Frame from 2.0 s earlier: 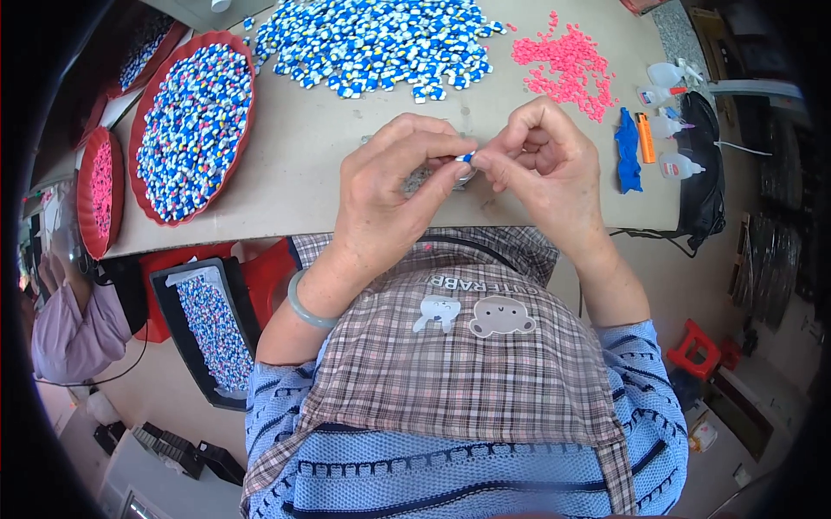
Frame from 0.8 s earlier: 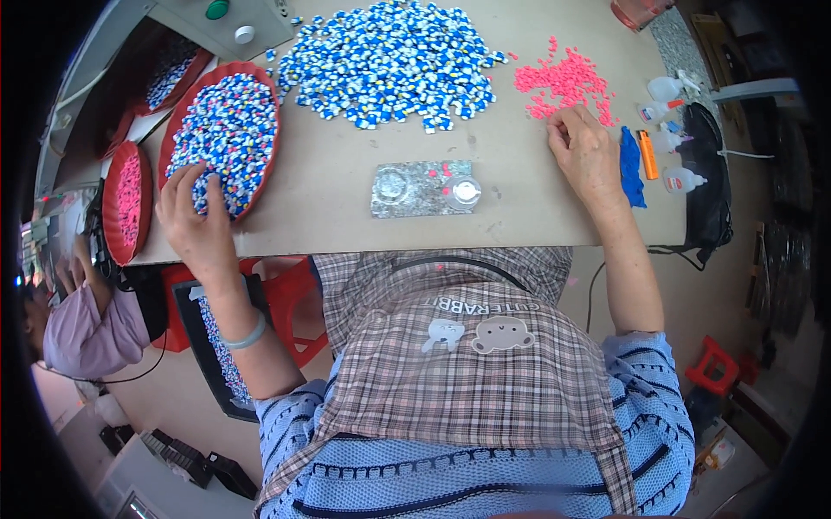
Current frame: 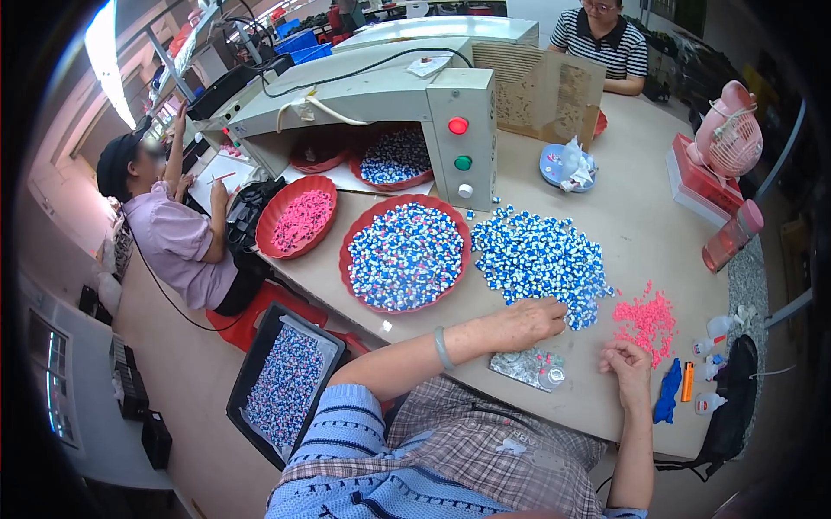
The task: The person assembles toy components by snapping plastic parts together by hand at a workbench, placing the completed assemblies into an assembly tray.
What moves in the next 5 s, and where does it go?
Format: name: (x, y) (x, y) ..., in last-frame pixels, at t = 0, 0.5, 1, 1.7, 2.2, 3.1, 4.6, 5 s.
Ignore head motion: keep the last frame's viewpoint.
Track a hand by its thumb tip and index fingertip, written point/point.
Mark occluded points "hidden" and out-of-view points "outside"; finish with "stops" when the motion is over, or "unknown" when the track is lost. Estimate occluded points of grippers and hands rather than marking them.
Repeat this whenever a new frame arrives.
blue and white toy figure: hidden hidden hidden (546, 340) (547, 349) (560, 364) stops
small pink plastic part: hidden hidden hidden hidden (583, 367) (573, 373) (561, 370) (561, 370)
left hand: (549, 332)/(551, 328) (546, 321)/(554, 316) (543, 333)/(553, 326) (542, 347)/(551, 336) (546, 355)/(557, 343) (559, 372)/(568, 361) (550, 371)/(554, 363) (550, 368)/(556, 362)
right hand: (608, 351)/(609, 346) (608, 353)/(609, 350) (602, 355)/(602, 351) (602, 367)/(610, 359) (585, 367)/(600, 357) (579, 373)/(592, 363) (566, 370)/(587, 362) (564, 366)/(584, 363)

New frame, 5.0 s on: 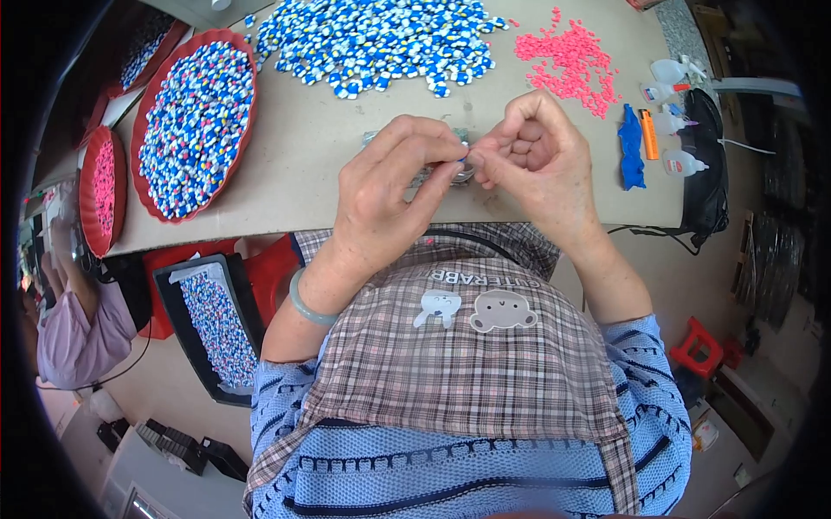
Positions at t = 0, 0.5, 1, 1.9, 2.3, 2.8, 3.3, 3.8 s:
blue and white toy figure: (464, 160) (205, 146) hidden hidden hidden hidden hidden hidden
blue and white toy figure: hidden hidden hidden hidden (406, 97) (407, 139) (411, 148) (405, 146)
left hand: (450, 161)/(455, 150) (204, 157)/(200, 140) (390, 82)/(420, 65) (420, 90)/(438, 79) (400, 107)/(415, 84) (393, 143)/(411, 124) (405, 151)/(424, 138) (401, 154)/(417, 135)
right hand: (472, 149)/(504, 135) (553, 113)/(556, 103) (546, 85)/(556, 86) (544, 95)/(531, 84) (558, 118)/(553, 109) (605, 142)/(593, 91) (612, 173)/(607, 106) (558, 110)/(554, 102)

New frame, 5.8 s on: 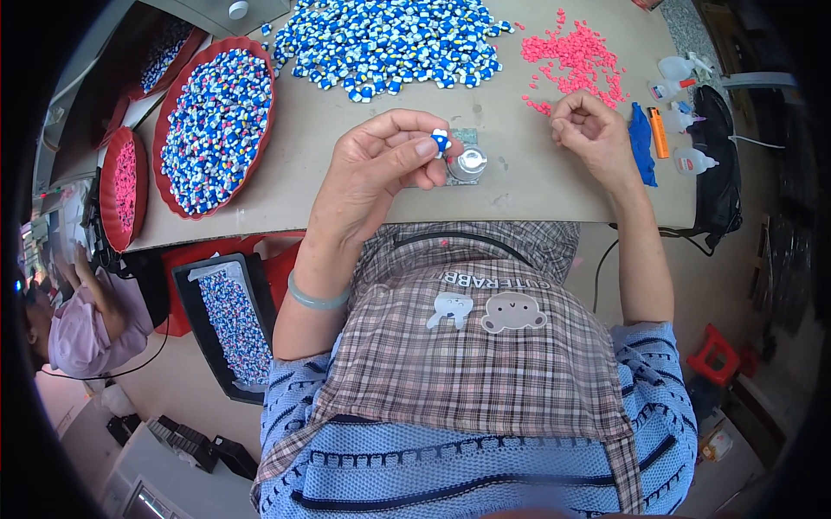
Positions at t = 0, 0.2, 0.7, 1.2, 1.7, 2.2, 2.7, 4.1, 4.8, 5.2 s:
blue and white toy figure: (440, 141) (445, 140) (492, 149) (484, 161) (491, 156) (419, 119) (407, 132) (478, 161) hidden hidden
left hand: (429, 142)/(445, 121) (440, 143)/(454, 122) (502, 158)/(507, 144) (500, 167)/(500, 155) (505, 167)/(507, 153) (420, 119)/(429, 100) (407, 138)/(411, 113) (468, 164)/(474, 150) (201, 160)/(195, 144) (405, 100)/(420, 84)
right hand: (555, 122)/(559, 122) (534, 122)/(531, 117) (521, 149)/(527, 129) (515, 160)/(520, 146) (522, 157)/(534, 138) (504, 156)/(518, 134) (491, 160)/(515, 141) (489, 151)/(519, 131) (561, 119)/(563, 112) (553, 125)/(562, 120)

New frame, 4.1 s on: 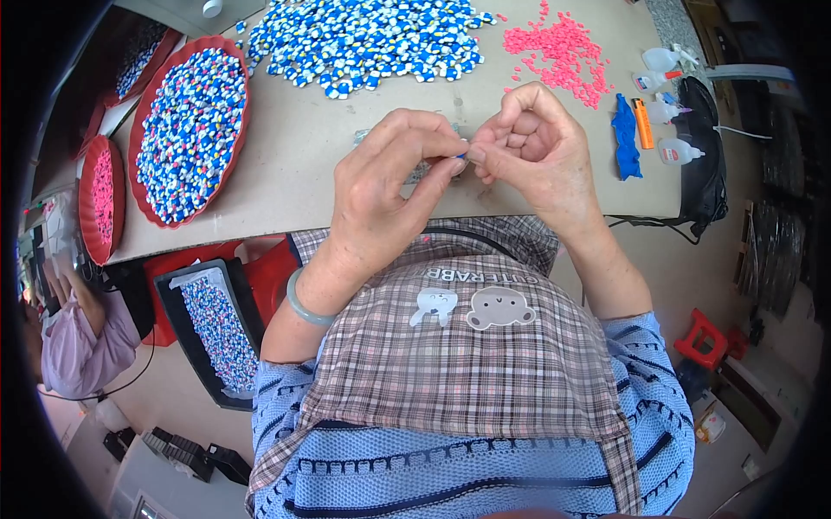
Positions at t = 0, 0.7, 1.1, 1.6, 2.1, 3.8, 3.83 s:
left hand: (450, 160)/(457, 146) (175, 167)/(169, 151) (384, 95)/(399, 78) (420, 81)/(432, 70) (397, 59)/(419, 41) (406, 135)/(408, 108) (406, 135)/(408, 108)
right hand: (472, 146)/(503, 124) (544, 111)/(546, 104) (536, 117)/(545, 112) (536, 129)/(538, 125) (531, 125)/(535, 123) (474, 157)/(499, 139) (475, 156)/(500, 138)

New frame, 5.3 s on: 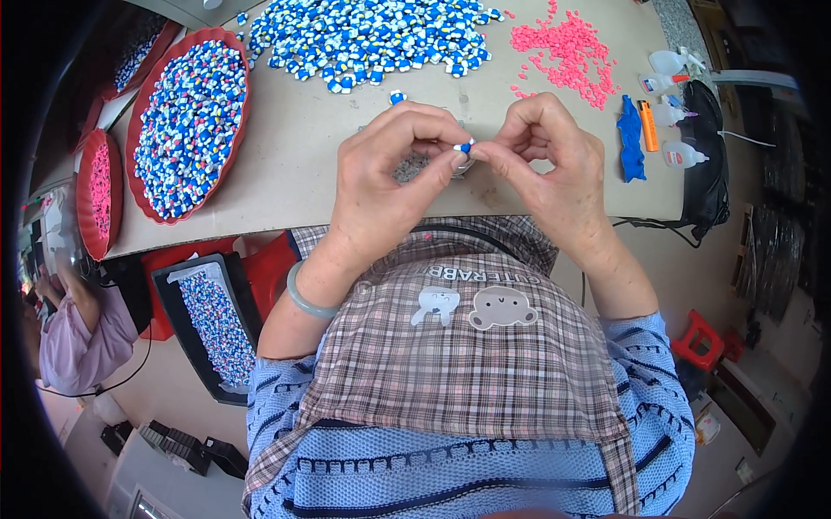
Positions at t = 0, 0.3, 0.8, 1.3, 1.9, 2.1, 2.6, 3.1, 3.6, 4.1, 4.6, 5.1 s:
blue and white toy figure: (464, 148) (425, 135) hidden hidden hidden hidden hidden hidden hidden hidden hidden hidden
blue and white toy figure: (397, 96) (397, 96) (397, 96) (383, 89) (367, 80) (358, 105) (405, 120) (411, 122) (415, 134) (440, 143) (456, 156) (461, 161)
small pink plastic part: hidden hidden hidden hidden hidden hidden (518, 125) (496, 152) (478, 157) (483, 154) (468, 153) hidden
left hand: (458, 157)/(461, 137) (434, 149)/(433, 128) (186, 149)/(179, 135) (382, 107)/(403, 101) (376, 93)/(391, 84) (354, 111)/(366, 100) (396, 121)/(411, 107) (403, 128)/(412, 103) (411, 144)/(412, 115) (437, 154)/(437, 127) (451, 161)/(456, 146) (450, 159)/(459, 150)
right hand: (479, 145)/(510, 132) (564, 94)/(570, 97) (540, 111)/(544, 102) (546, 118)/(549, 112) (552, 121)/(556, 116) (529, 120)/(532, 115) (523, 127)/(518, 122) (500, 147)/(507, 123) (484, 156)/(501, 133) (489, 152)/(511, 128) (474, 152)/(500, 127) (475, 150)/(498, 134)

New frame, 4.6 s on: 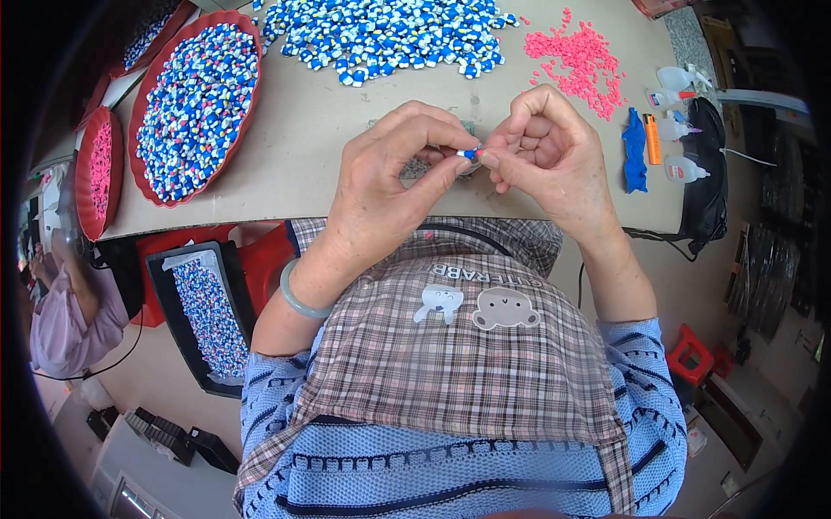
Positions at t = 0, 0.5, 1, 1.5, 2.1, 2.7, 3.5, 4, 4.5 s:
blue and white toy figure: (467, 154) (470, 161) (226, 122) hidden hidden hidden hidden hidden hidden
blue and white toy figure: hidden hidden hidden hidden (375, 74) (367, 79) (393, 101) (407, 106) (488, 145)
small pink plastic part: hidden hidden hidden hidden hidden hidden (521, 119) (511, 143) (512, 150)
left hand: (461, 159)/(468, 145) (461, 158)/(471, 148) (245, 116)/(236, 103) (276, 95)/(276, 76) (375, 84)/(379, 66) (364, 85)/(372, 70) (378, 101)/(397, 79) (402, 114)/(413, 87) (500, 157)/(509, 142)
right hand: (485, 152)/(511, 130) (486, 150)/(510, 136) (566, 114)/(569, 104) (559, 105)/(561, 101) (544, 108)/(549, 103) (538, 105)/(541, 98) (528, 118)/(519, 111) (521, 142)/(515, 132) (522, 147)/(525, 129)

